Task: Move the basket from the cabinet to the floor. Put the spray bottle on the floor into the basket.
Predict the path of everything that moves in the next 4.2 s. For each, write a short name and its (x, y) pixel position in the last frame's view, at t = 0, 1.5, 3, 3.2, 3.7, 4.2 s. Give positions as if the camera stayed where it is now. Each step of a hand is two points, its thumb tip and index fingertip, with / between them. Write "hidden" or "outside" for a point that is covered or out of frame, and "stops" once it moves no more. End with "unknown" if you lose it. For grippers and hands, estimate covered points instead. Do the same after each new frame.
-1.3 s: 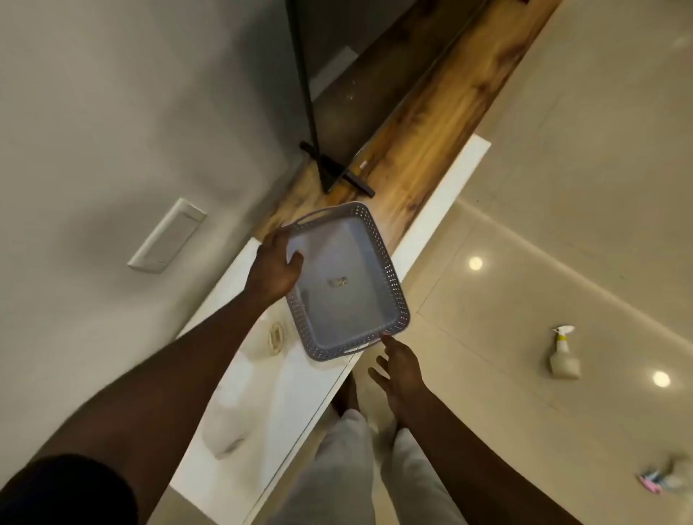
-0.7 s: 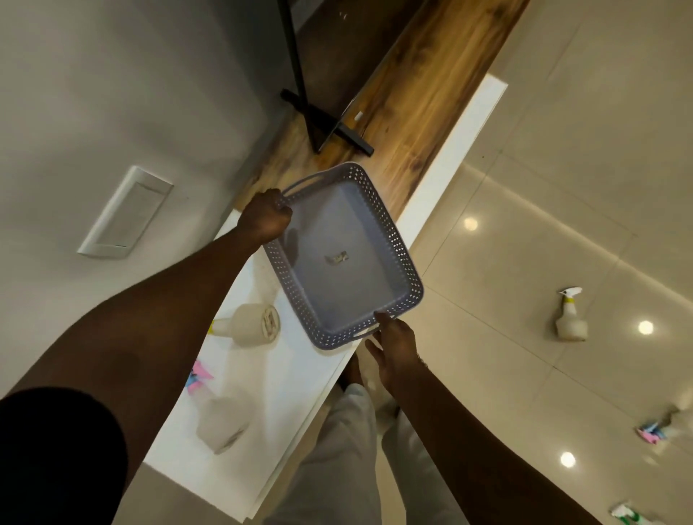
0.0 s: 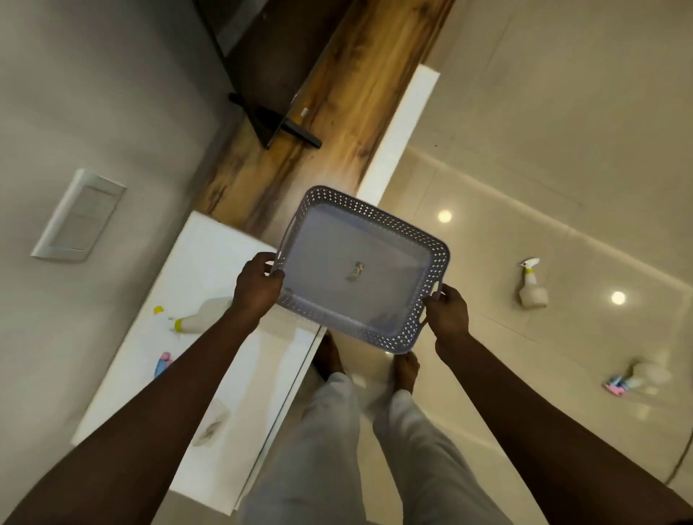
gray perforated plastic basket: (361, 270) (443, 320) hidden (448, 320) stops
spray bottle with yellow nozzle: (206, 318) hidden (219, 318) (263, 306) (442, 317) (431, 302)
left hand: (280, 272)/(281, 261) (405, 321)/(399, 313) (213, 320)/(219, 312) (271, 315)/(256, 302) (441, 330)/(424, 301) (431, 315)/(419, 295)
right hand: (425, 298)/(433, 287) (477, 339)/(484, 334) (214, 308)/(217, 286) (282, 307)/(278, 280) (444, 327)/(448, 304) (433, 312)/(436, 296)

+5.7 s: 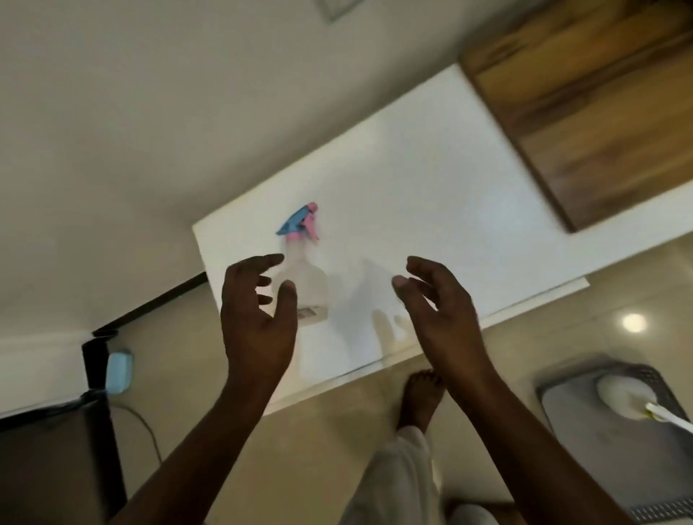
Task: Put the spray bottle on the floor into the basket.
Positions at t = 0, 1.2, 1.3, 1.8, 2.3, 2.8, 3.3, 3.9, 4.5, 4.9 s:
spray bottle with blue head and pink trigger: (301, 279) (566, 333) (637, 376) (619, 462) (578, 415) stops
left hand: (288, 282)/(279, 257) (605, 366)/(577, 317) (690, 442)/(649, 364) (629, 500)/(637, 445) (583, 435)/(588, 399) (601, 447)/(608, 416) outside outside outside outside
right hand: (400, 279)/(408, 258) (639, 390)/(653, 348) outside (633, 501)/(671, 483) (579, 438)/(610, 423) (598, 472)/(632, 463) outside outside outside outside

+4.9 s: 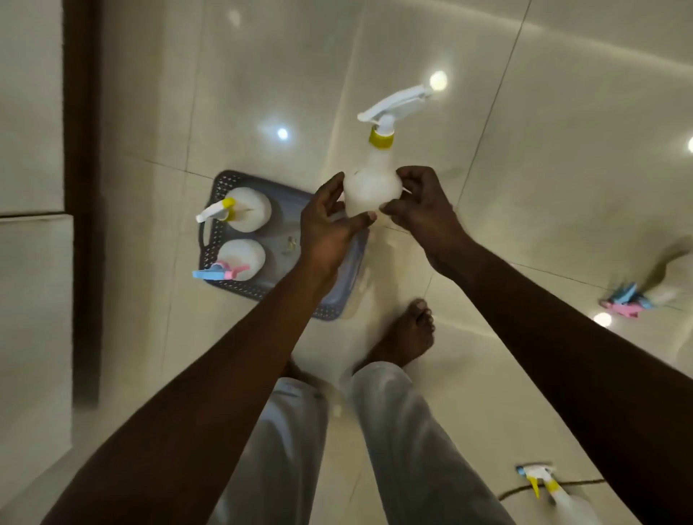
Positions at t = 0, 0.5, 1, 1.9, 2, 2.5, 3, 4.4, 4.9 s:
spray bottle with white head and yellow collar: (374, 176) (302, 224) (297, 222) stops
spray bottle with blue nozzle and yellow trigger: (568, 506) (568, 506) (568, 506) (568, 506) (568, 506) (568, 506) (571, 512) (564, 426) (434, 317)
left hand: (373, 219)/(341, 182) (301, 248)/(282, 233) (298, 236)/(276, 224) (356, 330)/(361, 313) (383, 351)/(385, 331) (563, 499)/(551, 475) outside (627, 495)/(613, 462) (452, 371)/(430, 319)
right hand: (383, 209)/(400, 178) (313, 251)/(315, 206) (300, 246)/(303, 207) (407, 381)/(435, 326) (434, 411)/(467, 359) outside outside (644, 495)/(641, 468) (464, 377)/(483, 336)

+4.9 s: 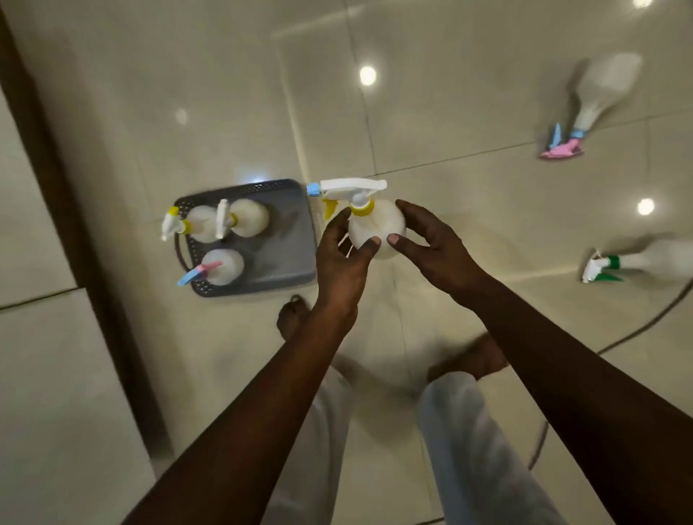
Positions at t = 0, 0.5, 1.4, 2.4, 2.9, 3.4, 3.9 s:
spray bottle with blue nozzle and yellow trigger: (374, 223) (280, 250) (264, 261) stops
left hand: (378, 240)/(348, 212) (272, 275)/(248, 253) (255, 276)/(252, 273) (292, 295)/(292, 288) (490, 265)/(492, 253) (645, 297)/(653, 294) (686, 269)/(658, 276)
right hand: (390, 240)/(397, 206) (282, 269)/(283, 230) (268, 277)/(265, 246) (302, 276)/(304, 244) (526, 286)/(530, 250) outside (670, 261)/(675, 241)

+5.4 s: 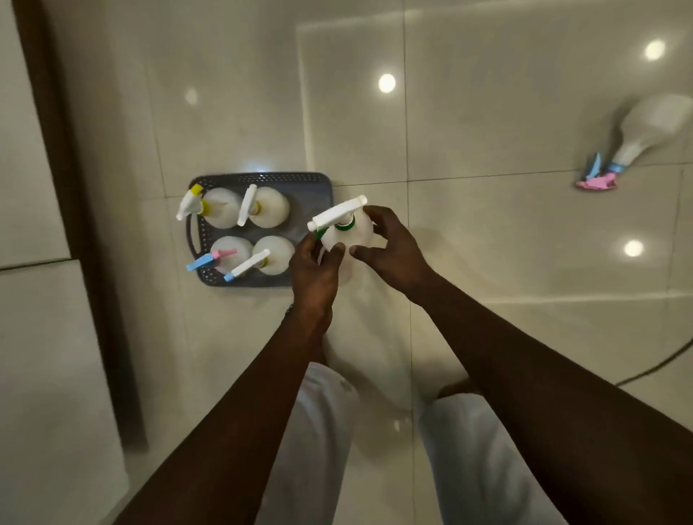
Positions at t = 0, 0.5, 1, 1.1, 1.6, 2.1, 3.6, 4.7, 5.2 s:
spray bottle with green collar and trigger: (346, 227) (307, 210) stops
spray bottle with pink head and blue trigger: (644, 130) (644, 130) (644, 130) (644, 130) (644, 130) (644, 130) (525, 226) (312, 261) (308, 255)
left hand: (342, 246)/(324, 227) (309, 230)/(293, 213) (312, 223)/(304, 217) (312, 223)/(307, 217) (353, 254)/(345, 249) (522, 232)/(524, 227) (517, 216)/(515, 245) (302, 263)/(315, 277) (303, 258)/(313, 267)
right hand: (352, 254)/(365, 215) (314, 230)/(314, 190) (317, 219)/(312, 201) (315, 219)/(307, 198) (368, 243)/(369, 212) (601, 202)/(609, 178) (545, 197)/(538, 195) (306, 248)/(321, 240) (311, 245)/(322, 243)

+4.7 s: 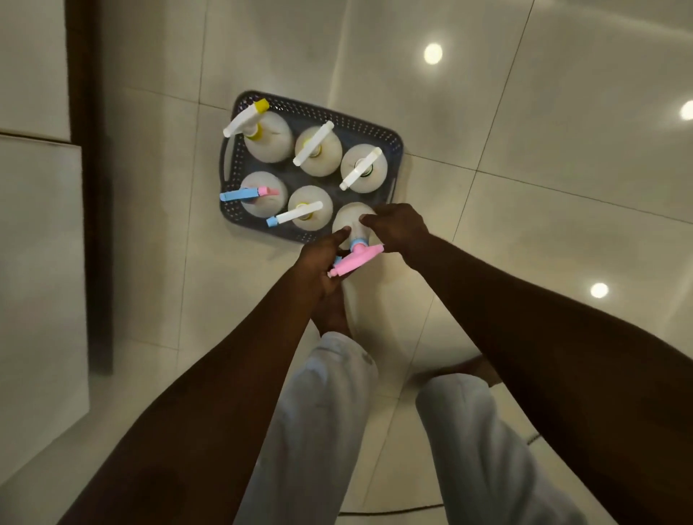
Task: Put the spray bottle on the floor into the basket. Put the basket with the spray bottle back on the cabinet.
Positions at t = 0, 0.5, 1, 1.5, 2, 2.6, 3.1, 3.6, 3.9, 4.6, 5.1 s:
gray perforated plastic basket: (311, 173) (311, 173) (311, 173) (311, 173) (311, 173) (311, 173) (308, 173) (228, 211) outside outside outside
spray bottle with yellow nozzle: (265, 135) (265, 135) (265, 135) (265, 135) (265, 135) (265, 135) (265, 135) (135, 181) outside outside outside
spray bottle with blue head and pink trigger: (262, 194) (262, 194) (262, 194) (262, 194) (262, 194) (262, 194) (262, 194) (168, 261) outside outside outside
spray bottle with white head and yellow collar: (317, 150) (317, 150) (317, 150) (317, 150) (317, 150) (317, 150) (317, 150) (211, 168) outside hidden outside
spray bottle with blue nozzle and yellow trigger: (310, 208) (310, 208) (310, 208) (310, 208) (310, 208) (310, 208) (310, 208) (243, 251) (35, 367) outside outside
spray bottle with green collar and trigger: (364, 168) (364, 168) (364, 168) (364, 168) (364, 168) (364, 168) (364, 168) (281, 167) outside hidden outside
spray bottle with pink head and blue trigger: (355, 228) (352, 219) (351, 217) (348, 219) (348, 219) (348, 219) (348, 219) (281, 249) outside hidden hidden
left hand: (348, 228)/(352, 246) (344, 222)/(358, 236) (337, 227)/(342, 229) (232, 250)/(245, 248) (26, 364)/(43, 332) (200, 203)/(199, 189) (227, 166)/(236, 171) (68, 242)/(101, 229) outside unknown
right hand: (359, 213)/(372, 208) (359, 211)/(369, 211) (374, 205)/(373, 207) (362, 240)/(353, 242) (344, 290)/(329, 264) (387, 208)/(400, 195) (381, 201)/(383, 201) (329, 193)/(328, 180) (48, 195)/(71, 164) unknown

